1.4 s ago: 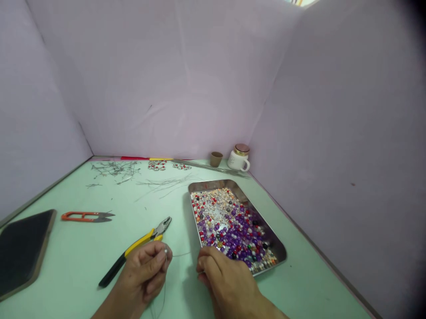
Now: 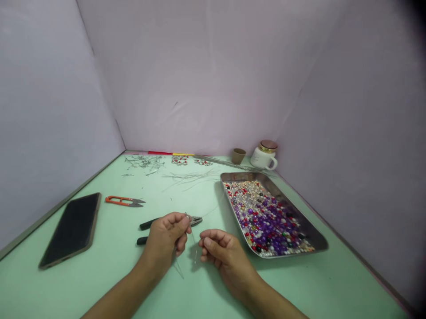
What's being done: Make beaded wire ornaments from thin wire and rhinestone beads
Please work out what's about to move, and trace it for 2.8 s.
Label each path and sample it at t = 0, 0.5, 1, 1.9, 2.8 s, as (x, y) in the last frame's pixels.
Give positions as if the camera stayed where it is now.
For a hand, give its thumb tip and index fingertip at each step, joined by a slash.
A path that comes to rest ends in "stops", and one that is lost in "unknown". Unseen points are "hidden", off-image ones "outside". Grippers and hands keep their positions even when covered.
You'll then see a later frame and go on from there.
thin wire with beads: (188, 219) (189, 222) (188, 228) (177, 218) (180, 222)
left hand: (191, 217)/(190, 228) (190, 219)/(188, 230) (192, 223)/(188, 234) (176, 213)/(177, 220) (180, 219)/(181, 226)
right hand: (204, 240)/(202, 237) (193, 245)/(191, 256) (191, 263)/(197, 282) (199, 252)/(195, 245) (195, 256)/(193, 243)

